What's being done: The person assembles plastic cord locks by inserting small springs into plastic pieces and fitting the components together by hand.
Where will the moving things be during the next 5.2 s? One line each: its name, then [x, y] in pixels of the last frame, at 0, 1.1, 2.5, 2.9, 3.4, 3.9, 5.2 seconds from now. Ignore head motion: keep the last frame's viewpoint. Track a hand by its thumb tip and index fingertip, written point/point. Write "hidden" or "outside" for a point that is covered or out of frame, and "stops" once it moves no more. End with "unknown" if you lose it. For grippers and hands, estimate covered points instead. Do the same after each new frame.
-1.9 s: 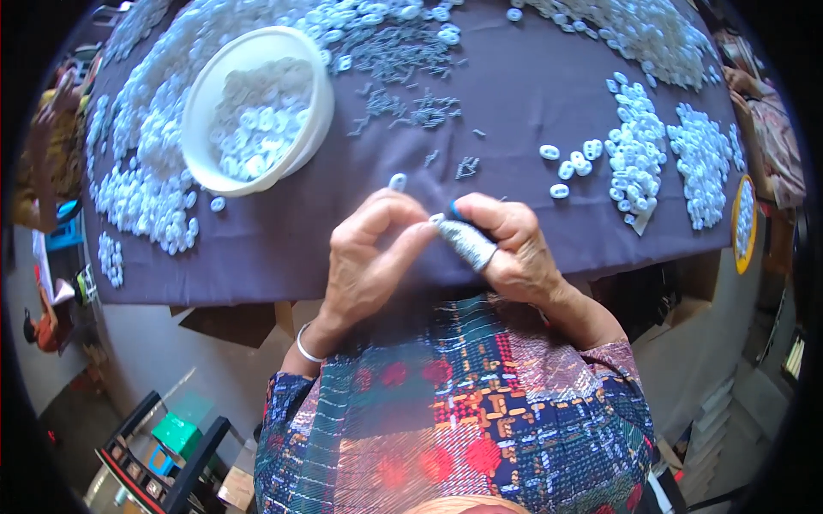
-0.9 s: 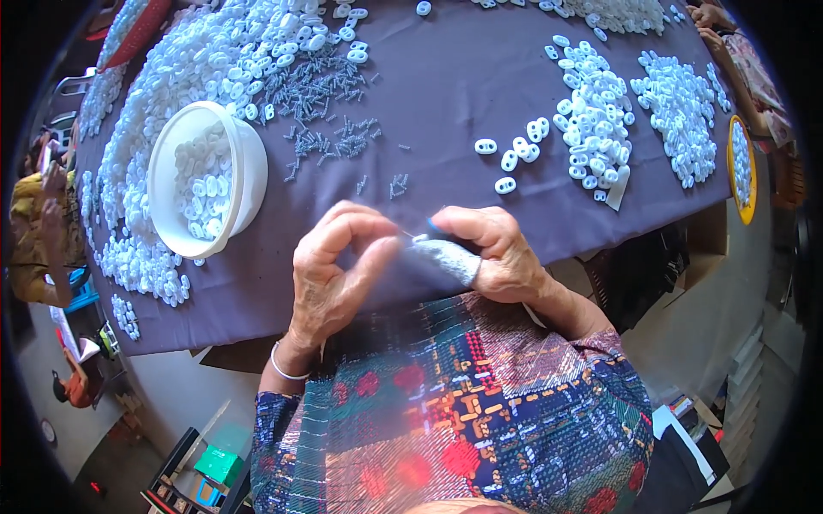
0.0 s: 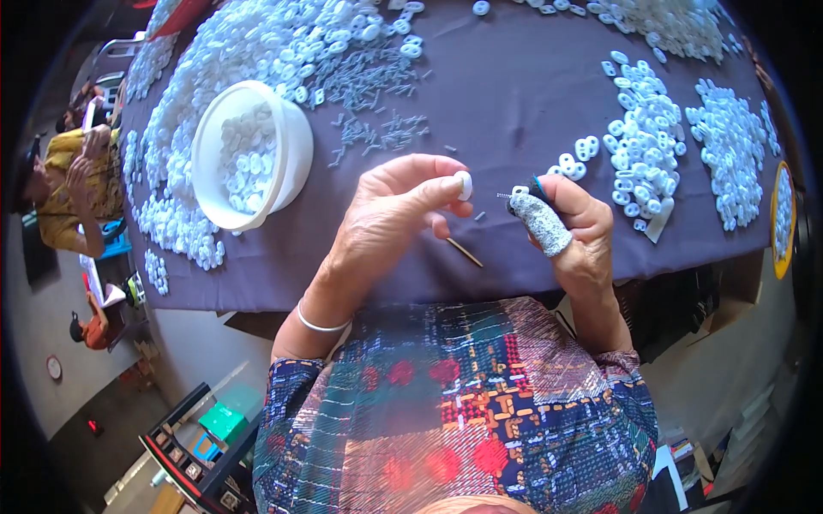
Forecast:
white oval cord lock housing: [463, 185] [426, 219] [417, 221] [414, 219] [418, 216] [415, 216] [426, 233]
small white cord lock plunger: [519, 191] [452, 209] [435, 215] [431, 214] [432, 213] [427, 212] hidden
small metal spring: [503, 195] [442, 218] hidden hidden hidden hidden hidden
left hand: [458, 182]/[464, 171] [418, 216]/[424, 207] [413, 221]/[416, 211] [414, 223]/[415, 210] [416, 215]/[416, 206] [402, 214]/[407, 206] [416, 237]/[424, 232]
right hand: [524, 208]/[517, 194] [463, 224]/[467, 219] [449, 226]/[448, 222] [445, 228]/[443, 221] [451, 226]/[442, 220] [425, 244]/[440, 216] [443, 250]/[447, 232]

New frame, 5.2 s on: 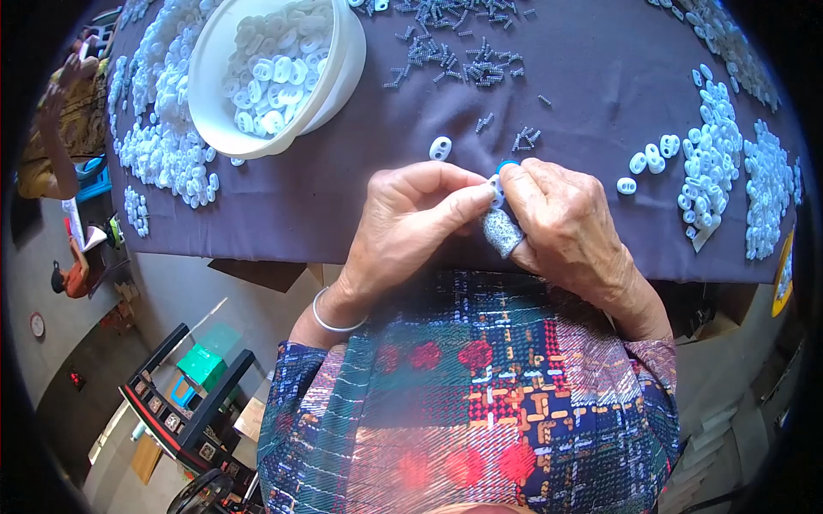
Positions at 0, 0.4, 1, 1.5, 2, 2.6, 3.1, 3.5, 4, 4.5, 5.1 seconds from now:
right hand: [502, 213]/[516, 194] [508, 198]/[517, 192] [515, 187]/[518, 163] [508, 187]/[509, 165] [503, 202]/[514, 172] [502, 202]/[501, 181] [498, 206]/[504, 200] [498, 209]/[503, 201] [499, 210]/[501, 200] [502, 205]/[498, 184] [501, 210]/[495, 191]

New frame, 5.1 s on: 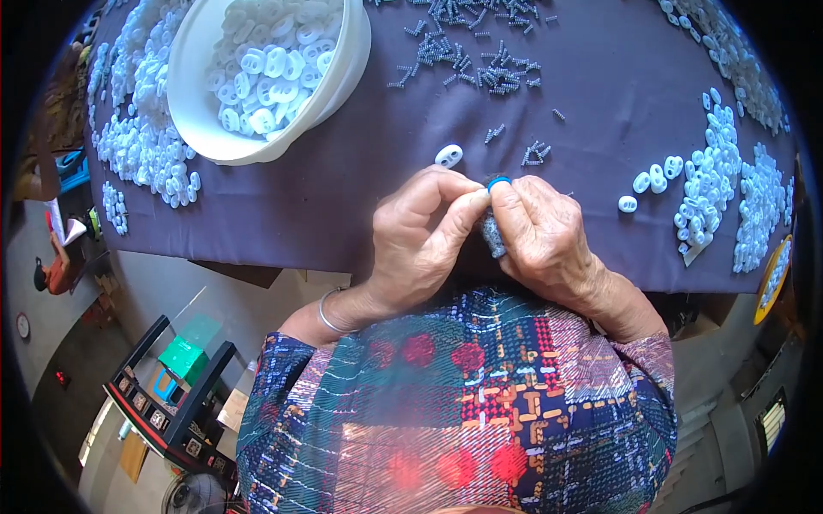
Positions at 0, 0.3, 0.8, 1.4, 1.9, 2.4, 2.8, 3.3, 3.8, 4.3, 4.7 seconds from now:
white oval cord lock housing: [489, 198] [492, 193] [481, 204] [232, 63] hidden hidden hidden hidden hidden hidden hidden
handful of white plastic cord lock pieces: hidden hidden hidden hidden hidden hidden outside outside outside [573, 92] [580, 88]
right hand: [503, 219]/[501, 201] [500, 210]/[505, 200] [487, 224]/[490, 212] [573, 219]/[587, 205] [613, 183]/[623, 171] [595, 47]/[593, 31] outside outside [591, 11]/outside [608, 128]/[605, 104] [587, 155]/[593, 134]

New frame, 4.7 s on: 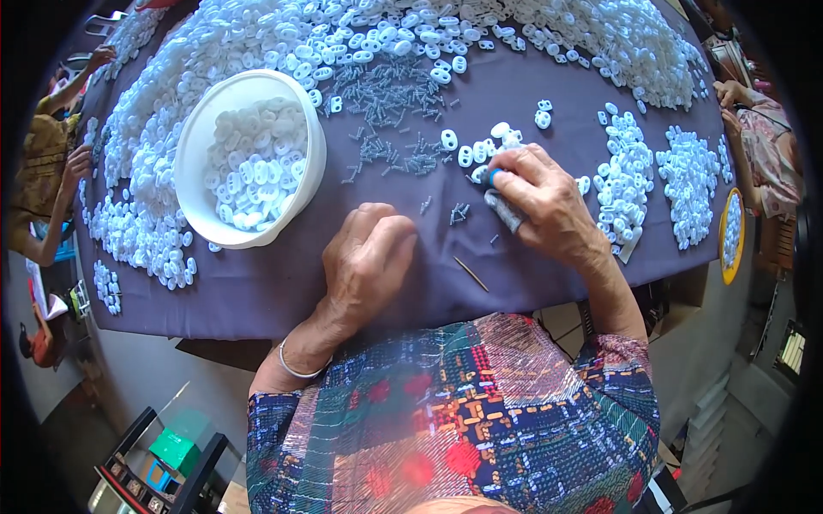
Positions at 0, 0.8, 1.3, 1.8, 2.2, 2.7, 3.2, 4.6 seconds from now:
white oval cord lock housing: hidden hidden [399, 232] [398, 227] [397, 231] [377, 229] stops
small white cord lock plunger: hidden hidden hidden [502, 135] [502, 213] [522, 213] [508, 223] [458, 234]
small metal spring: hidden hidden hidden hidden hidden hidden [480, 235] [452, 238]
left hand: [403, 236]/[404, 228] [404, 239]/[406, 231] [401, 242]/[399, 224] [380, 216]/[373, 206] [394, 231]/[381, 227] [469, 245]/[468, 231] [470, 246]/[469, 230] [446, 241]/[441, 235]
right hand: [503, 202]/[502, 183] [529, 169]/[521, 147] [503, 154]/[498, 129] [518, 153]/[509, 124] [515, 225]/[509, 203] [525, 224]/[528, 196] [513, 234]/[504, 219] [473, 247]/[475, 221]

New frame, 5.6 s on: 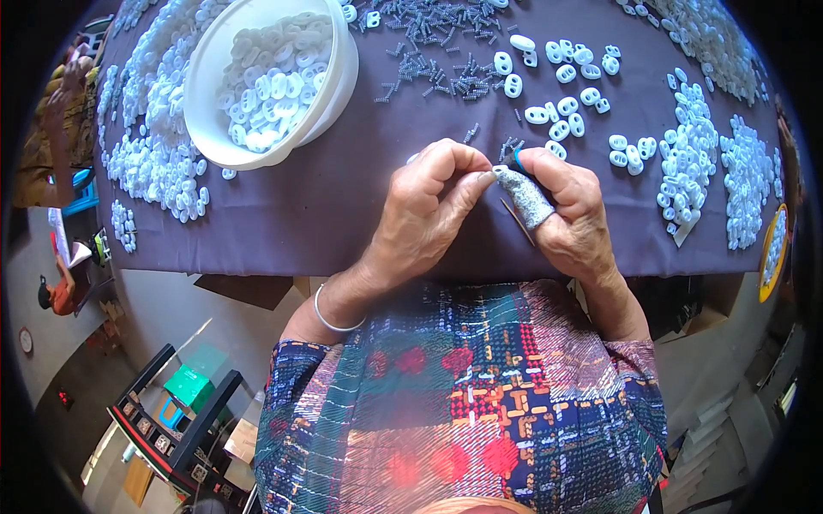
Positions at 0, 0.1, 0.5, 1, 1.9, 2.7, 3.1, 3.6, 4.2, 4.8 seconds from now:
white oval cord lock housing: [413, 159] [413, 159] [413, 159] [413, 159] hidden [427, 171] [454, 177] [462, 187] stops
small white cord lock plunger: [500, 171] [497, 170] [510, 167] [499, 173] [503, 168] [509, 171] [505, 173] [489, 177] [482, 181] [480, 184]
small metal spring: [494, 173] [490, 174] [495, 175] [493, 177] [490, 175] [495, 177] [490, 181] [477, 184] hidden hidden
left hand: [483, 176]/[478, 171] [482, 178]/[478, 172] [475, 180]/[473, 166] [488, 179]/[479, 180] [456, 168]/[457, 164] [426, 177]/[421, 158] [443, 171]/[450, 165] [457, 182]/[457, 174] [459, 188]/[459, 178] [464, 188]/[461, 179]
right hand: [508, 178]/[507, 157] [508, 179]/[506, 160] [512, 179]/[507, 170] [506, 183]/[506, 174] [507, 180]/[501, 177] [513, 190]/[510, 174] [510, 191]/[508, 178] [498, 190]/[502, 177] [496, 194]/[499, 186] [497, 192]/[492, 192]

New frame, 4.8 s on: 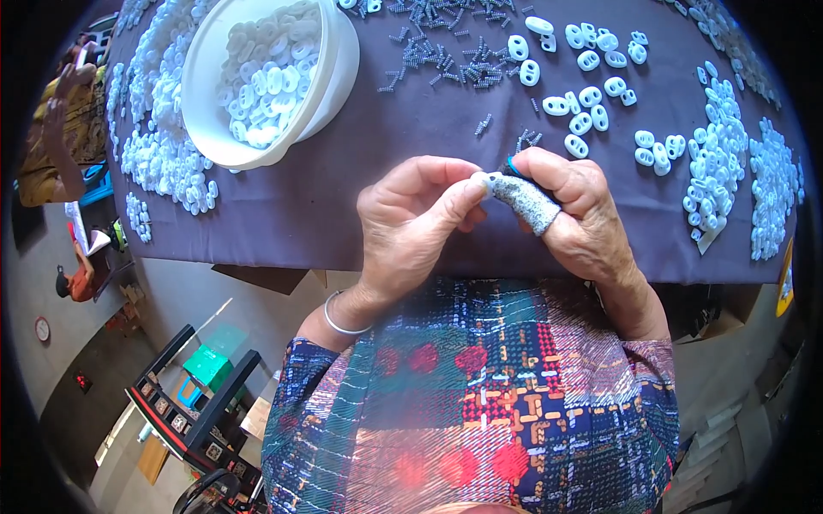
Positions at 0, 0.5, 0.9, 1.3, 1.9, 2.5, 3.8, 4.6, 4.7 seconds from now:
left hand: [477, 183]/[474, 172] [482, 186]/[475, 173] [480, 181]/[475, 167] [478, 179]/[474, 164] [482, 182]/[478, 167] [480, 179]/[475, 163] [484, 189]/[488, 188] stops
right hand: [513, 188]/[508, 187] [509, 193]/[507, 194] [511, 191]/[503, 185] [511, 191]/[509, 175] [519, 195]/[511, 180] [511, 190]/[506, 181] [504, 205]/[508, 185] stops

